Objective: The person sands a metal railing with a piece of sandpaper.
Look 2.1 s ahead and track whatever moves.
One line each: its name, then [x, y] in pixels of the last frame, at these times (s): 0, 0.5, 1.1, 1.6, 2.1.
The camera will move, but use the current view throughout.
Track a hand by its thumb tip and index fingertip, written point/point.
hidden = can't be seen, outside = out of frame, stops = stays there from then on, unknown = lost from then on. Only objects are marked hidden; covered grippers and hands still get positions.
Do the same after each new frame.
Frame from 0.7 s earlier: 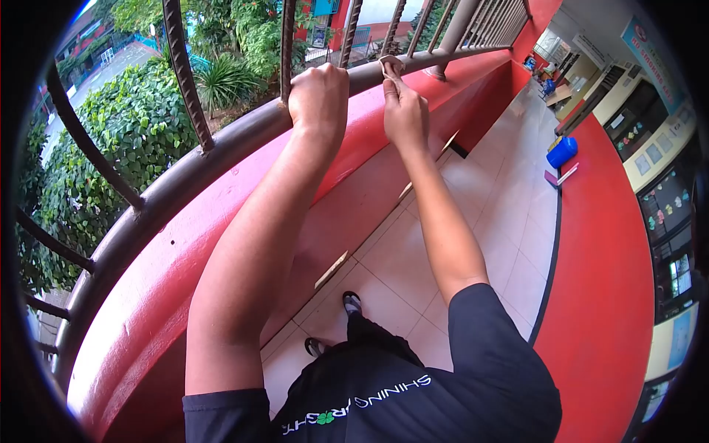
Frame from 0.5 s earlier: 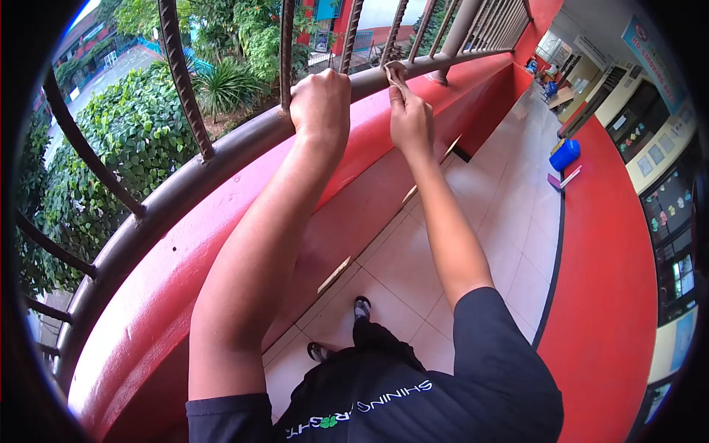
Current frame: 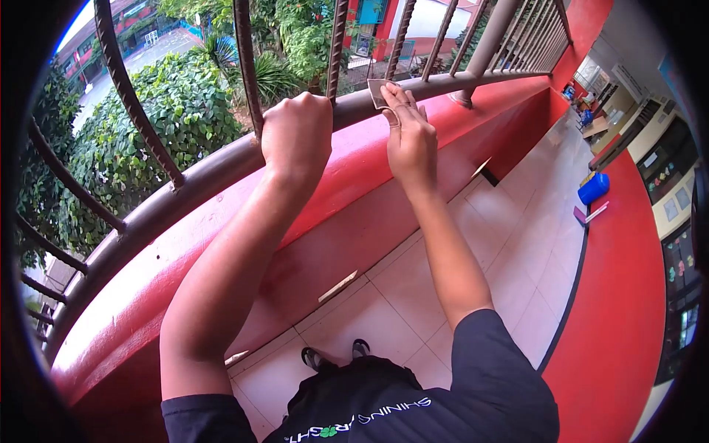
brown sandpaper piece: [381, 95] [403, 95] [370, 100] [333, 111] [348, 108]
left hand: [302, 126]/[307, 125] [299, 119]/[307, 100] [270, 158]/[244, 155] [260, 155]/[241, 154] [261, 154]/[243, 151]
right hand: [385, 111]/[386, 85] [395, 123]/[395, 94] [371, 139]/[362, 109] [340, 148]/[331, 115] [364, 132]/[359, 99]

